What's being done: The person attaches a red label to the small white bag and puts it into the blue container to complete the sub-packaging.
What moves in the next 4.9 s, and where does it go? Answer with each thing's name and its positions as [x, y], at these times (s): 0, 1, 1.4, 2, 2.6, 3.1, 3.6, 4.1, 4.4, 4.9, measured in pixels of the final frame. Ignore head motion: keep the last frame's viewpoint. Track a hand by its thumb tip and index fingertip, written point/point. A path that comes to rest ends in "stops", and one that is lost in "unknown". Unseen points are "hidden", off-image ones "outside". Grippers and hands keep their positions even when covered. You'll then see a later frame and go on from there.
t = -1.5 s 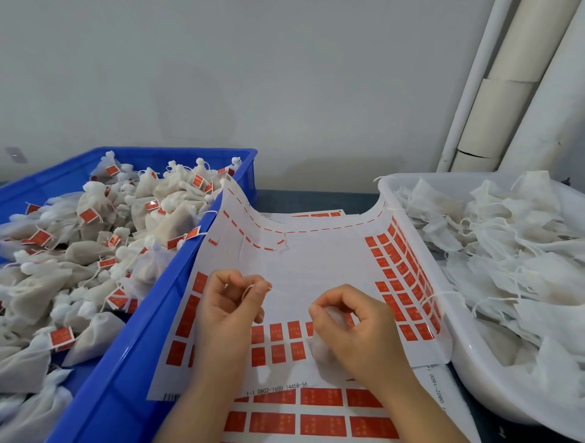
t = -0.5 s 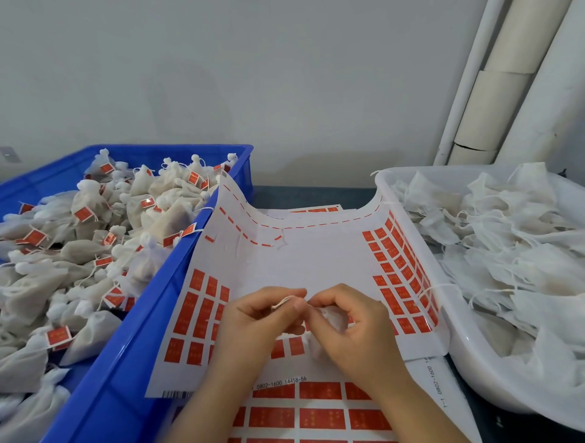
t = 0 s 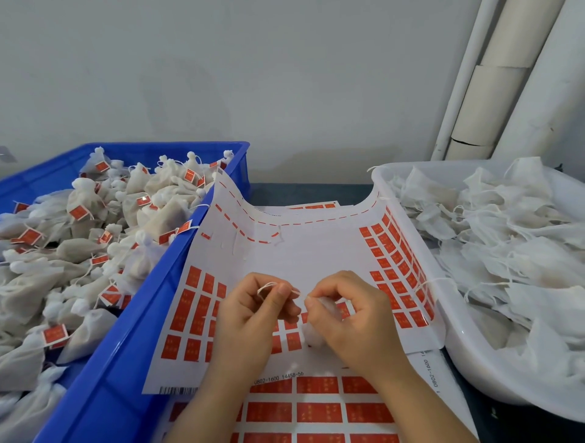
small white drawstring bag: [319, 322] [310, 319] [302, 320] [299, 308] [299, 323] [313, 323] [312, 325] [308, 336] [319, 348] [311, 347]
left hand: [285, 286]/[295, 288] [321, 312]/[312, 282] [291, 301]/[293, 306] [294, 295]/[298, 288] [293, 306]/[290, 307] [299, 307]/[307, 304] [310, 304]/[315, 290] [307, 306]/[312, 300] [316, 316]/[316, 315] [311, 313]/[309, 318]
right hand: [303, 297]/[305, 298] [302, 292]/[301, 291] [297, 297]/[293, 290] [286, 312]/[282, 310] [289, 307]/[286, 306] [314, 291]/[306, 287] [310, 294]/[300, 292] [310, 296]/[297, 287] [310, 302]/[296, 295] [314, 292]/[294, 292]

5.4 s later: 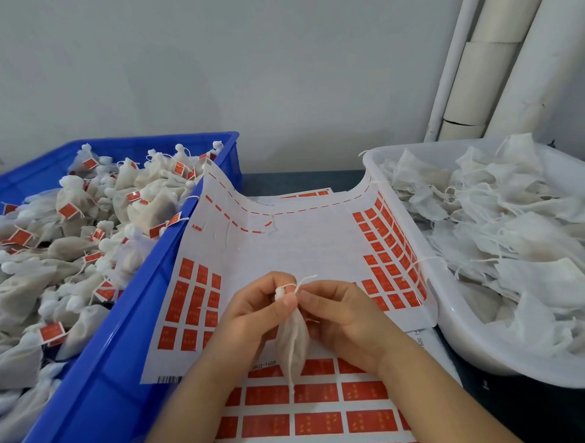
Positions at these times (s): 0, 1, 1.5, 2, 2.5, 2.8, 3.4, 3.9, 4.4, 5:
small white drawstring bag: [292, 336] [290, 331] [301, 322] [302, 323] [302, 326] [301, 322] [307, 320] [305, 310] [310, 328] [309, 320]
left hand: [297, 297]/[305, 301] [283, 285]/[282, 278] [287, 283]/[299, 279] [289, 284]/[308, 290] [286, 283]/[303, 286] [286, 283]/[301, 284] [304, 294]/[302, 278] [307, 287]/[307, 274] [313, 302]/[314, 279] [293, 289]/[302, 288]
right hand: [297, 296]/[277, 296] [287, 297]/[291, 300] [297, 283]/[299, 288] [295, 281]/[294, 275] [282, 295]/[283, 273] [293, 283]/[289, 279] [303, 279]/[296, 272] [304, 272]/[299, 278] [305, 271]/[298, 279] [311, 266]/[306, 273]

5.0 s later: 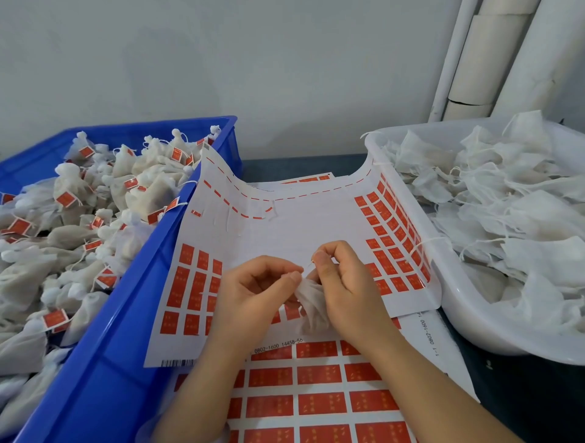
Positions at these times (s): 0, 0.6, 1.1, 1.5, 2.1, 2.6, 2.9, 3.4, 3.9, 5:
small white drawstring bag: [312, 303] [315, 317] [303, 321] [293, 320] [294, 322] [271, 320] [229, 285] [244, 294] [257, 298] [259, 298]
left hand: [295, 273]/[304, 271] [304, 291]/[315, 301] [296, 281]/[299, 295] [284, 288]/[295, 293] [295, 281]/[298, 289] [276, 282]/[273, 290] [216, 238]/[216, 234] [234, 251]/[237, 269] [243, 256]/[251, 268] [247, 261]/[253, 272]
right hand: [313, 250]/[308, 257] [314, 249]/[312, 260] [303, 251]/[295, 267] [310, 245]/[302, 264] [320, 243]/[318, 267] [323, 240]/[311, 249] [359, 228]/[352, 230] [285, 286]/[281, 281] [288, 286]/[286, 282] [289, 283]/[286, 279]

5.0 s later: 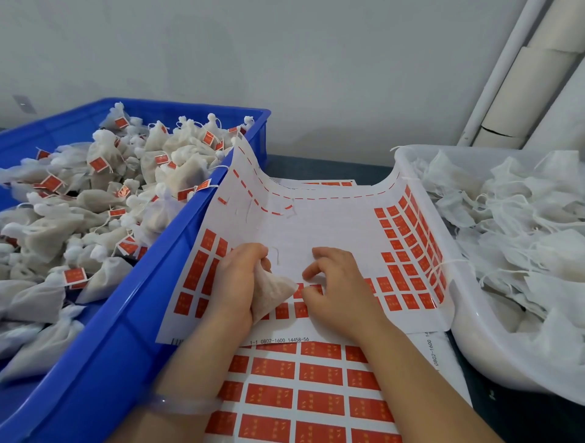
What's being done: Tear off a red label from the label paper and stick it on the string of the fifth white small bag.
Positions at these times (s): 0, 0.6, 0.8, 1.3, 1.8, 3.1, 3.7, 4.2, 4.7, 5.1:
small red and white label scrap: hidden hidden hidden hidden hidden [364, 247] [318, 237] [315, 232] stops
right hand: [300, 281]/[297, 276] [299, 282]/[300, 270] [296, 283]/[292, 275] [302, 273]/[300, 279] [305, 275]/[309, 292] [364, 256]/[360, 243] [317, 233]/[320, 224] unknown

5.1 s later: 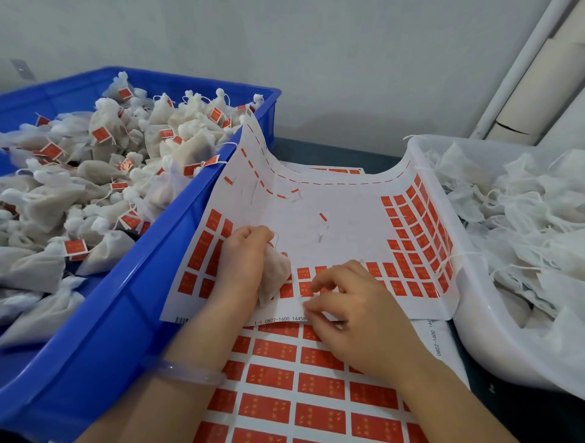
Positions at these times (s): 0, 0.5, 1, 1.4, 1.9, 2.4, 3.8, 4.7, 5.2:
small red and white label scrap: [323, 218] [323, 218] [323, 218] [323, 218] [322, 227] [287, 254] [320, 219] [330, 215] hidden
right hand: [304, 317]/[302, 315] [323, 335]/[322, 335] [319, 255]/[320, 246] [327, 211]/[326, 203] [327, 235]/[324, 228] [297, 264]/[289, 249] [320, 218]/[320, 216] [331, 209]/[329, 207] [325, 216]/[323, 209]

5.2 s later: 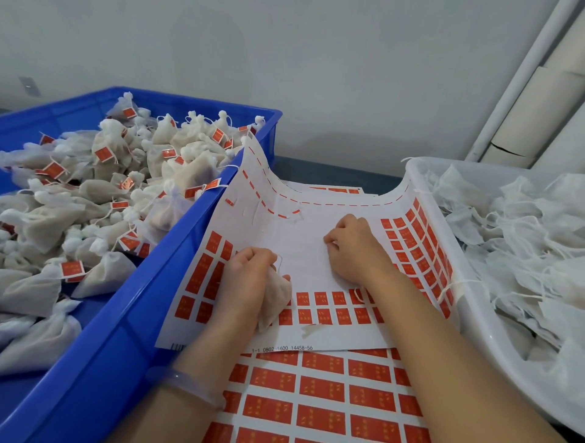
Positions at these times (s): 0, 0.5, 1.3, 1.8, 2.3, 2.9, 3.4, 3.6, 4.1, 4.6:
right hand: [324, 237]/[322, 229] [328, 242]/[326, 242] [322, 236]/[321, 233] [335, 232]/[338, 221] [322, 221]/[332, 227] [339, 229]/[339, 216] [330, 230]/[330, 228] [325, 242]/[320, 228] [335, 238]/[337, 234] [298, 305]/[290, 293]

